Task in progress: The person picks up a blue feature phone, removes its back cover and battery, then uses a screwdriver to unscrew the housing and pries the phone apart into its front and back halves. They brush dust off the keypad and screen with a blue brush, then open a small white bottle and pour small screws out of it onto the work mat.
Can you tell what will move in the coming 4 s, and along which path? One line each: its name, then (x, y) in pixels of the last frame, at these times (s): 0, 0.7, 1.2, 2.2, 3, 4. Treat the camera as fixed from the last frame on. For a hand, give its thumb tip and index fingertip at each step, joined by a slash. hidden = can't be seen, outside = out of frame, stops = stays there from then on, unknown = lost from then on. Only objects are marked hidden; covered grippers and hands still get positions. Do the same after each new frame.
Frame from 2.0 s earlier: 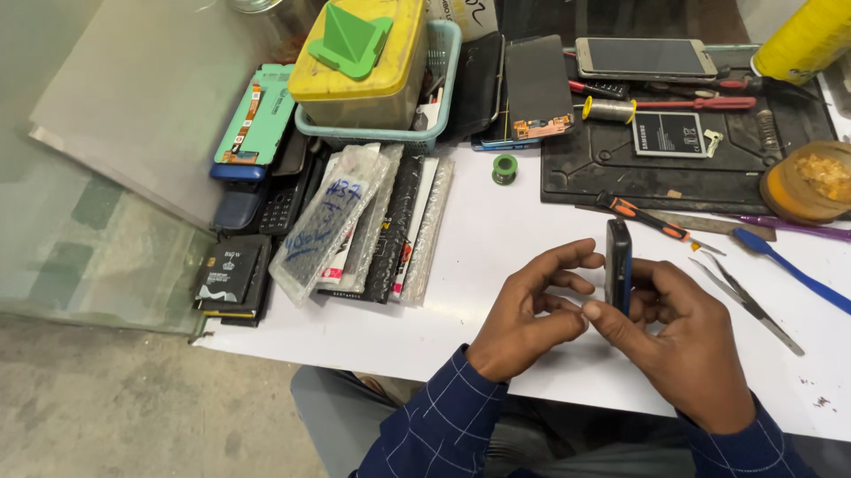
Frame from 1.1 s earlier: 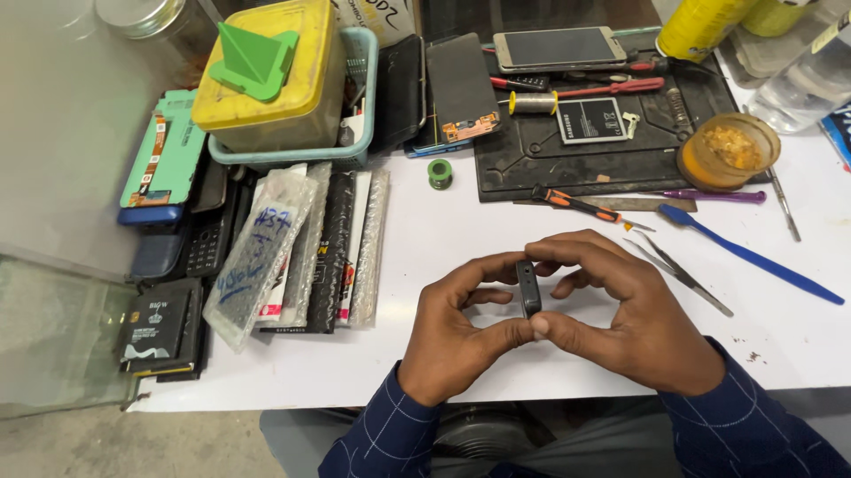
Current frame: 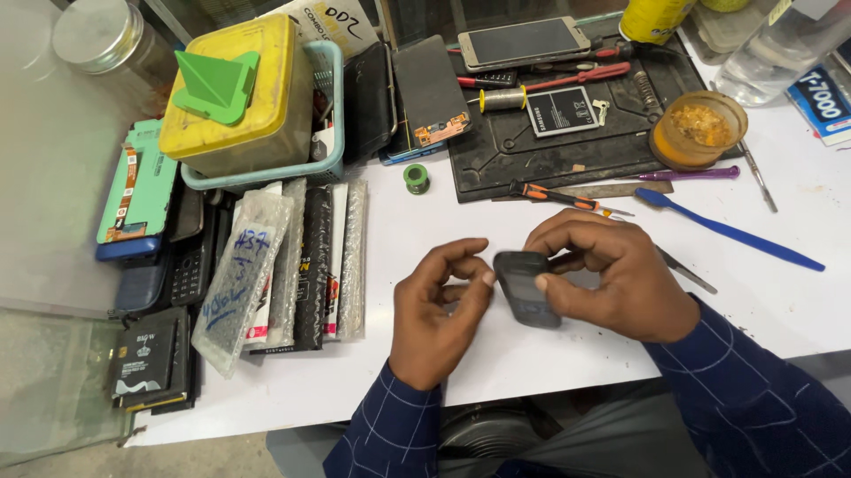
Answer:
black feature phone body: (527, 288) (514, 291) (504, 289) (511, 282) (534, 313) (497, 301)
blue phone back cover: (521, 289) (518, 294) (502, 291) (512, 286) (542, 314) (497, 301)
left hand: (504, 287)/(493, 243) (519, 310)/(486, 239) (494, 289)/(468, 240) (470, 305)/(467, 271) (546, 353)/(535, 275) (470, 328)/(445, 258)
right hand: (538, 287)/(523, 257) (535, 290)/(520, 260) (535, 307)/(523, 270) (566, 290)/(557, 254) (603, 303)/(577, 266) (566, 293)/(535, 275)

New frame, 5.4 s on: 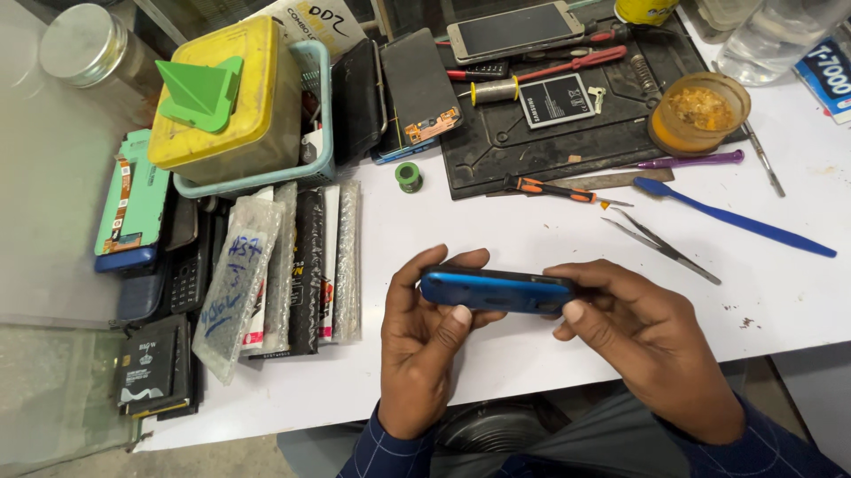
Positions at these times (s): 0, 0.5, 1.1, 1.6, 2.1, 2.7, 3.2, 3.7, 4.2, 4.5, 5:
black feature phone body: (497, 287) (505, 298) (524, 295) (532, 298) (510, 282) (507, 284) (511, 286) (495, 256) (508, 230) (533, 228) (532, 252)
blue phone back cover: (497, 293) (505, 306) (524, 295) (539, 299) (508, 283) (506, 285) (511, 287) (501, 267) (499, 265) (470, 261) (413, 255)
left hand: (465, 308)/(442, 248) (472, 318)/(466, 281) (504, 335)/(484, 256) (549, 346)/(522, 248) (481, 275)/(461, 215) (495, 275)/(470, 228) (498, 282)/(471, 237) (492, 250)/(463, 233) (484, 230)/(475, 203) (427, 213)/(410, 190) (447, 242)/(407, 193)
right hand: (569, 314)/(551, 278) (576, 315)/(558, 280) (585, 294)/(551, 283) (567, 297)/(531, 295) (547, 290)/(509, 301) (531, 293)/(504, 312) (551, 279)/(503, 294) (537, 270)/(512, 247) (541, 256)/(518, 233) (574, 240)/(536, 223) (572, 233)/(541, 247)

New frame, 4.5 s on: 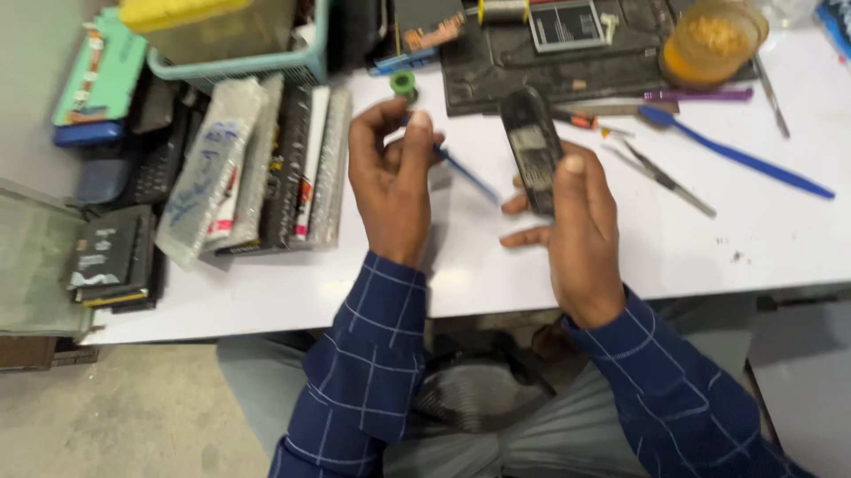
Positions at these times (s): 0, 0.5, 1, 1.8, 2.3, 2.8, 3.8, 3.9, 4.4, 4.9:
black feature phone body: (533, 149) (528, 180) (505, 211) (488, 203) (488, 205) (486, 216) (489, 197) stops
blue phone back cover: (464, 173) (405, 158) (380, 146) stops
jar of amber flux: (711, 44) (711, 44) (711, 44) (711, 44) (711, 44) (738, 14) outside stops
purple screwdriver: (695, 96) (695, 96) (695, 96) (695, 96) (695, 96) (695, 96) (692, 106) (722, 101) (646, 155) (603, 167)
left hand: (424, 120)/(408, 100) (442, 158)/(405, 100) (475, 237)/(473, 165) (461, 245)/(449, 159) (461, 247)/(447, 165) (458, 259)/(444, 179) (461, 242)/(449, 157) (459, 243)/(448, 157) stops
right hand: (575, 157)/(536, 148) (572, 159)/(539, 177) (555, 208)/(538, 200) (718, 111)/(706, 94) (711, 115)/(712, 97) (703, 70)/(795, 2) (740, 127)/(737, 110) (751, 117)/(754, 104) (665, 176)/(681, 159) (608, 187)/(628, 166)

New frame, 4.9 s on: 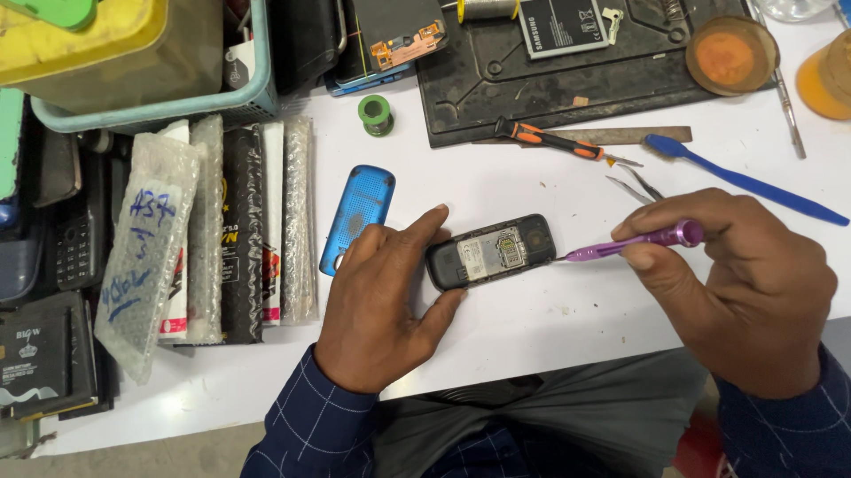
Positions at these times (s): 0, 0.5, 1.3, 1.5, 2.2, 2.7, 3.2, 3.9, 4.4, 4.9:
black feature phone body: (491, 251) (490, 252) (484, 252) (484, 252) (484, 252) (480, 264) (510, 253) (530, 280) (532, 286) (525, 283)
purple screwdriver: (630, 243) (576, 270) (541, 257) (565, 243) (590, 210) (561, 200) stops
left hand: (460, 300)/(442, 206) (456, 300)/(440, 205) (434, 275)/(359, 174) (507, 329)/(461, 166) (260, 262)/(296, 193) (364, 273)/(341, 229) (420, 264)/(422, 209) (482, 271)/(488, 217) (478, 273)/(491, 223) (475, 271)/(492, 221)
right hand: (626, 245)/(648, 218) (578, 273)/(591, 245) (539, 262)/(541, 236) (544, 247)/(557, 229) (610, 216)/(620, 197) (521, 292)/(532, 246) (528, 296)/(517, 239) (534, 315)/(514, 248) (524, 315)/(515, 255) (515, 312)/(518, 251)

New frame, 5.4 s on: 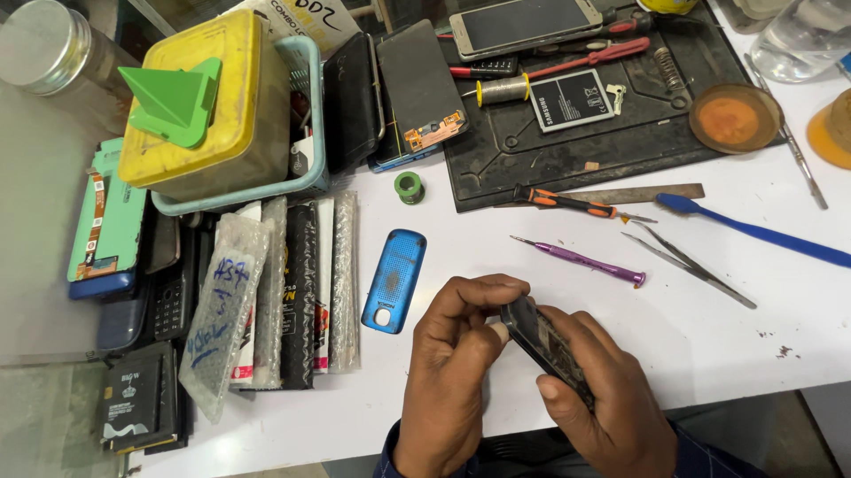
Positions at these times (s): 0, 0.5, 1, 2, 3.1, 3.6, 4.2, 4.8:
black feature phone body: (547, 348) (538, 351) (546, 349) (537, 337) (539, 355) (535, 352) (530, 349) (523, 350)
left hand: (499, 334)/(512, 302) (493, 340)/(530, 308) (520, 348)/(528, 281) (513, 323)/(518, 273) (498, 336)/(513, 292) (505, 325)/(515, 285) (474, 301)/(484, 272) (460, 307)/(468, 287)
right hand: (541, 375)/(538, 311) (532, 373)/(540, 311) (547, 363)/(543, 309) (556, 377)/(541, 322) (543, 380)/(540, 323) (538, 372)/(535, 321) (535, 401)/(536, 312) (585, 382)/(550, 336)

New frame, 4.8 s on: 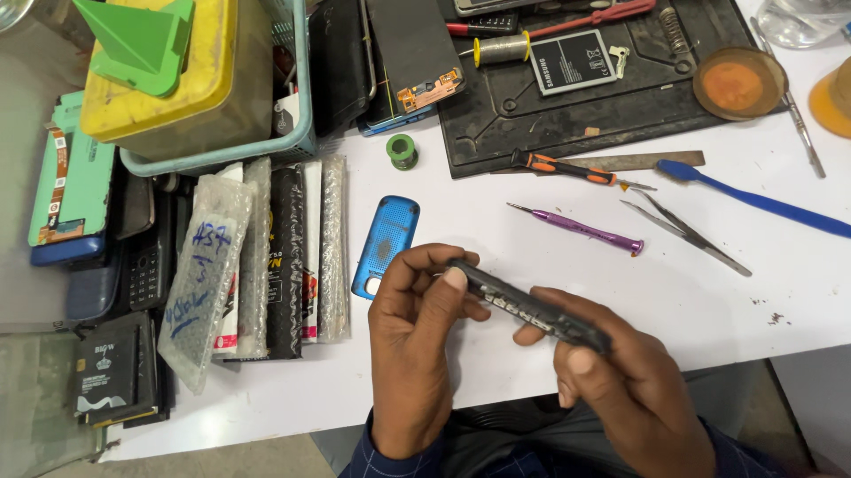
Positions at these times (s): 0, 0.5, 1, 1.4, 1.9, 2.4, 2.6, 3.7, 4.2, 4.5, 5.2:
black feature phone body: (529, 307) (548, 309) (552, 317) (557, 318) (545, 312) (520, 299) (505, 313) (539, 323) (530, 318) (509, 315) (505, 333)
orange and black screwdriver: (573, 170) (573, 170) (573, 170) (573, 170) (573, 170) (573, 170) (573, 170) (573, 170) (573, 170) (573, 170) (649, 251)
left hand: (456, 274)/(463, 254) (456, 289)/(471, 260) (458, 305)/(468, 272) (462, 303)/(478, 271) (467, 309)/(479, 252) (499, 303)/(481, 227) (504, 304)/(498, 234) (550, 332)/(556, 297) (523, 321)/(545, 300) (501, 311)/(532, 288) (515, 362)/(532, 289)
right hand: (580, 348)/(544, 305) (634, 329)/(557, 326) (640, 333)/(562, 335) (646, 325)/(562, 327) (630, 313)/(550, 317) (595, 324)/(539, 375) (629, 312)/(590, 328) (584, 323)/(571, 300) (561, 339)/(547, 306) (594, 269)/(584, 233) (659, 209)/(641, 193)

